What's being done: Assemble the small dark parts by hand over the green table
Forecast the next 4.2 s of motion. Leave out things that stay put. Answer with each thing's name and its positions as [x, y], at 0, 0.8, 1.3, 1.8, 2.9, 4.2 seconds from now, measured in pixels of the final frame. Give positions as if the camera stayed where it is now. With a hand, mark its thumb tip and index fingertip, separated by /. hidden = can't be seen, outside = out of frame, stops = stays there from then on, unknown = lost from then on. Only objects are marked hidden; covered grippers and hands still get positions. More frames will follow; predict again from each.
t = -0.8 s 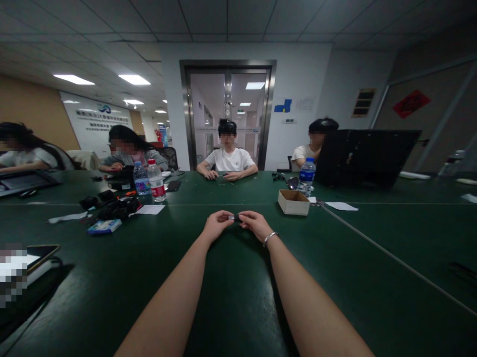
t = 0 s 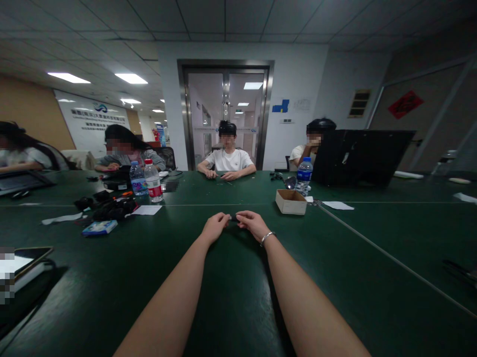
left hand: [230, 217]/[229, 219] [232, 222]/[227, 213] [229, 221]/[228, 213] [228, 213]/[226, 209] [227, 215]/[230, 213] [230, 218]/[230, 213]

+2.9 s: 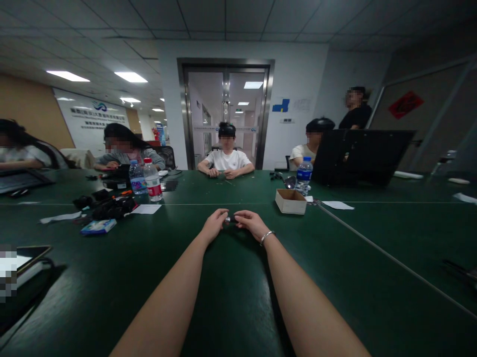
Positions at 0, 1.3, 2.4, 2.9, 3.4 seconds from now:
right hand: [234, 218]/[234, 215] [235, 218]/[235, 214] [235, 218]/[235, 214] [230, 225]/[231, 220] [226, 225]/[226, 221]

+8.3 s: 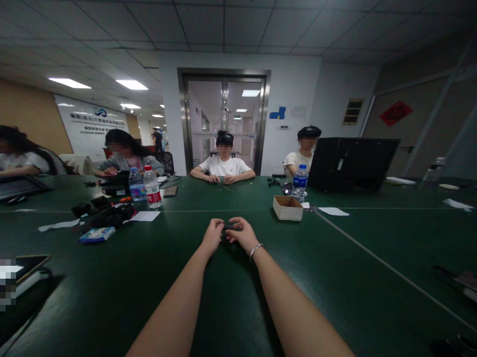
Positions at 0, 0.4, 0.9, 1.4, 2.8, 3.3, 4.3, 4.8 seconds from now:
right hand: [225, 232]/[229, 223] [232, 222]/[233, 221] stops

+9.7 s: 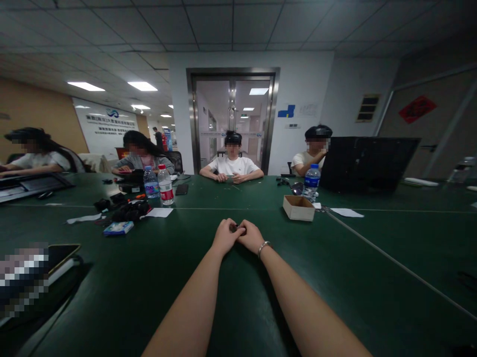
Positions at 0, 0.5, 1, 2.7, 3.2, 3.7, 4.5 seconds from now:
small black part with silver ring: [237, 227] [232, 244] [231, 254] hidden hidden hidden hidden
small black part with silver ring: outside outside outside outside [392, 314] [330, 285] [249, 233]
left hand: [243, 230]/[237, 229] [231, 240]/[232, 238] [230, 255]/[231, 251] unknown
right hand: [238, 236]/[240, 233] [233, 249]/[233, 244] [228, 264]/[230, 256] unknown

